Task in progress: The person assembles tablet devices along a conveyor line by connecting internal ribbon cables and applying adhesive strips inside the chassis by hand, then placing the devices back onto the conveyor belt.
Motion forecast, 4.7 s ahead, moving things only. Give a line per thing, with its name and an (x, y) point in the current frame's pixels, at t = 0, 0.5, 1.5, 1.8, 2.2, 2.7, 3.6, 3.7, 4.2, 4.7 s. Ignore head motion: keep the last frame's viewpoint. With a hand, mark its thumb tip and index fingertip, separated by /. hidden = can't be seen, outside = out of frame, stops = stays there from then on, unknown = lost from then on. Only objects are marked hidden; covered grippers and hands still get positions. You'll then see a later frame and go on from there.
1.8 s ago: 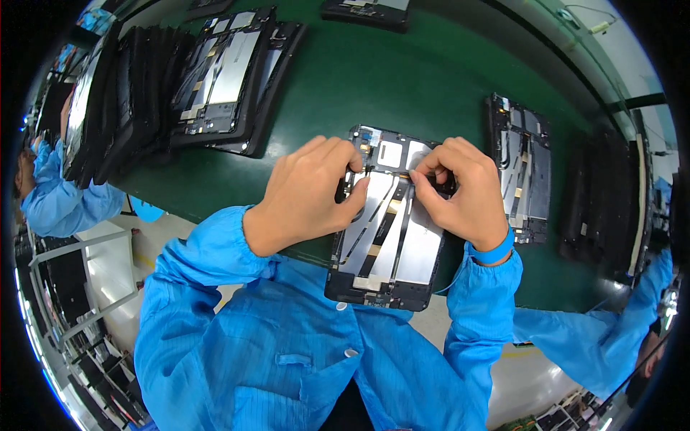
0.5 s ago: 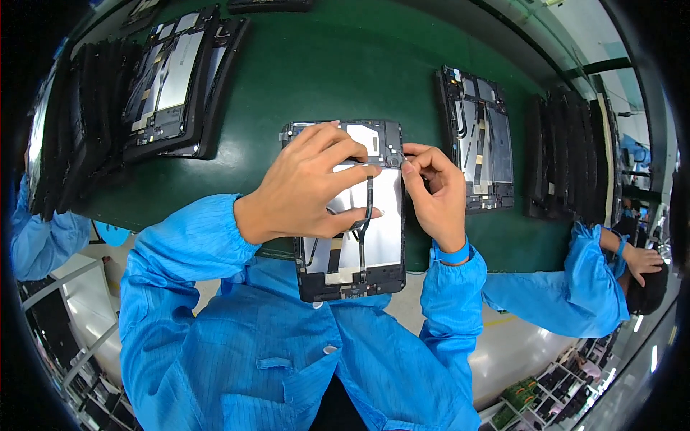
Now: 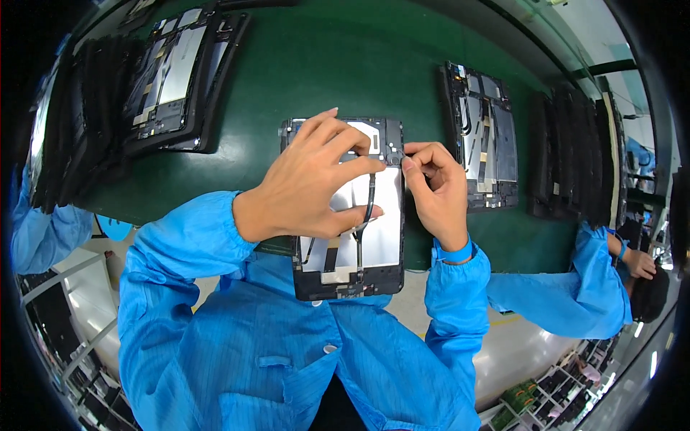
open tablet chassis with ribbon cables: (345, 208) (335, 217) stops
left hand: (366, 213)/(379, 171) (349, 223)/(371, 183) (350, 214)/(369, 183) (347, 217)/(368, 185) (273, 176)/(298, 164) (275, 260)/(287, 248) (284, 262)/(285, 250) (282, 253)/(285, 240) (281, 242)/(287, 228) (278, 234)/(288, 224)
right hand: (404, 163)/(406, 170) (389, 164)/(395, 165) (380, 177)/(390, 105) (381, 179)/(381, 110) (399, 162)/(412, 109) (316, 234)/(304, 231) (320, 222)/(308, 218) (322, 212)/(311, 208) (321, 202)/(312, 197) (318, 202)/(311, 197)

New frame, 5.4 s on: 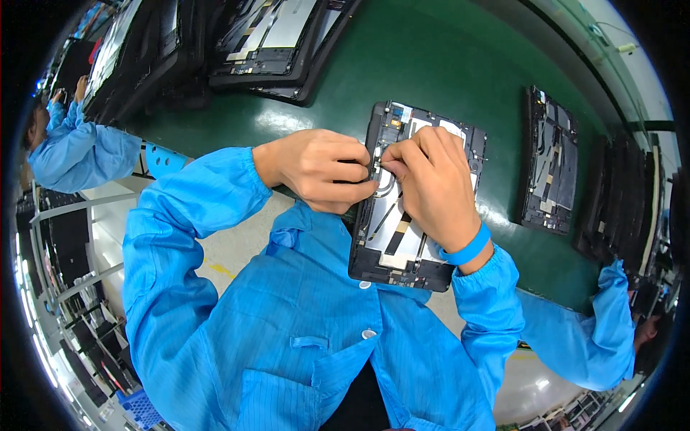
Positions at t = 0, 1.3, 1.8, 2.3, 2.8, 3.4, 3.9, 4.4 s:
open tablet chassis with ribbon cables: (415, 197) (419, 191) (415, 189) (414, 186) (453, 44) outside stops
left hand: (352, 192)/(371, 184) (363, 162)/(377, 152) (358, 166)/(379, 141) (368, 281)/(387, 236) (404, 110)/(414, 76) outside outside outside
right hand: (394, 164)/(396, 160) (397, 143)/(401, 139) (405, 133)/(412, 128) (405, 129)/(414, 130) (495, 87)/(517, 57) (462, 102)/(477, 77) (461, 107)/(477, 84) (502, 95)/(515, 81)

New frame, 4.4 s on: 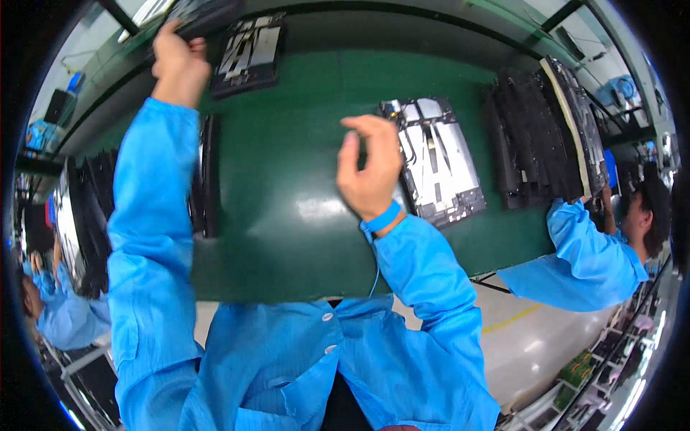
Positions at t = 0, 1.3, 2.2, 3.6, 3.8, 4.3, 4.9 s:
open tablet chassis with ribbon cables: (199, 15) (307, 259) (312, 252) (323, 250) (321, 250) (320, 251) (332, 251)
left hand: (177, 26)/(177, 33) (277, 227)/(299, 171) (277, 238)/(296, 174) (277, 236)/(296, 180) (277, 235)/(295, 180) (284, 234)/(290, 182) (289, 247)/(287, 232)
right hand: (352, 139)/(356, 118) (323, 190)/(322, 186) (309, 196)/(310, 187) (321, 210)/(324, 203) (320, 205)/(324, 198) (317, 207)/(325, 199) (330, 228)/(334, 221)

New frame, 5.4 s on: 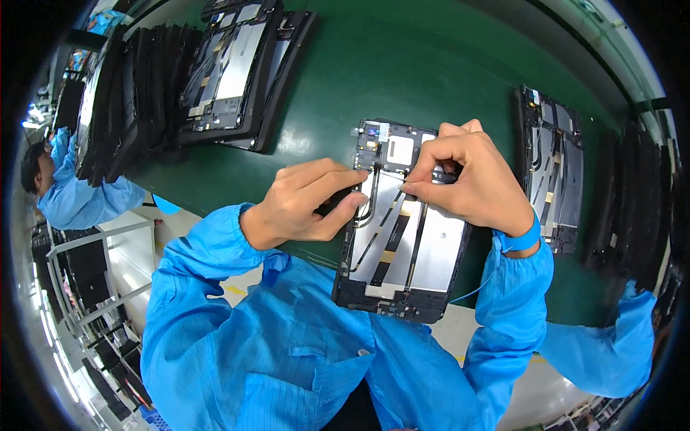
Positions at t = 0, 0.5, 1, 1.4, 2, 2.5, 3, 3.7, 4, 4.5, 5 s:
open tablet chassis with ribbon cables: (403, 223) (406, 223) (403, 225) (407, 222) (407, 223) (408, 222) (407, 223) (410, 221) (408, 222) (414, 220) (420, 219)
left hand: (356, 193)/(367, 174) (358, 193)/(362, 175) (393, 193)/(404, 120) (414, 252)/(430, 188) (413, 247)/(449, 199) (405, 240)/(448, 197) (413, 225)/(449, 193) (411, 222)/(436, 203) (414, 226)/(436, 203) (425, 236)/(450, 200) (400, 238)/(429, 211)
right hand: (414, 189)/(422, 188) (414, 178)/(426, 176) (453, 178)/(450, 161) (463, 194)/(466, 170) (464, 199)/(475, 167) (462, 199)/(472, 168) (457, 164)/(480, 155) (459, 169)/(469, 129) (462, 193)/(462, 134) (469, 196)/(464, 140) (470, 193)/(467, 138)

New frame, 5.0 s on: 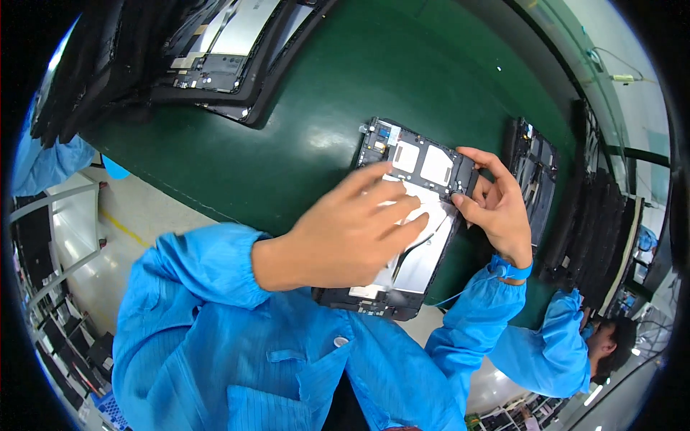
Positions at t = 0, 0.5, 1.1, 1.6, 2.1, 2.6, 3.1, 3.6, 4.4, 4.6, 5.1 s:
left hand: (387, 239)/(420, 218) (310, 235)/(335, 226) (314, 269)/(333, 250) (314, 276)/(327, 248) (325, 263)/(334, 237) (322, 268)/(336, 236) (324, 252)/(341, 221) (316, 271)/(327, 238) (327, 262)/(334, 231) (331, 257)/(336, 225) (327, 254)/(338, 220)
right hand: (452, 203)/(457, 151) (432, 229)/(433, 203) (372, 240)/(367, 231) (384, 235)/(371, 225) (381, 221)/(375, 211) (376, 210)/(379, 207) (376, 205)/(378, 200) (376, 205)/(379, 201) (375, 204)/(376, 198) (374, 204)/(375, 195) unknown

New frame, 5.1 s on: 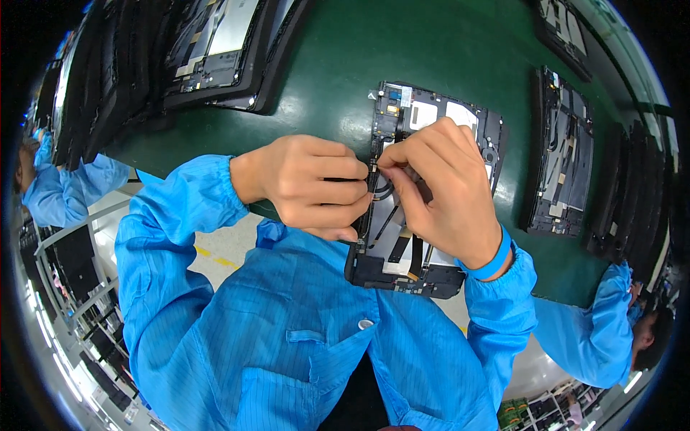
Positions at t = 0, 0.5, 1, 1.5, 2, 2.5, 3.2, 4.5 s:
open tablet chassis with ribbon cables: (423, 190) (423, 191) (422, 190) (421, 191) (420, 187) (421, 189) (432, 179) outside
open tablet chassis with ribbon cables: (562, 29) (562, 29) (562, 29) (562, 29) (562, 29) (562, 29) (562, 29) (425, 168)
left hand: (353, 231)/(361, 194) (360, 221)/(363, 191) (364, 209)/(363, 184) (372, 174)/(371, 154) (378, 169)/(373, 148) (372, 161)/(376, 143) (369, 267)/(391, 229) outside

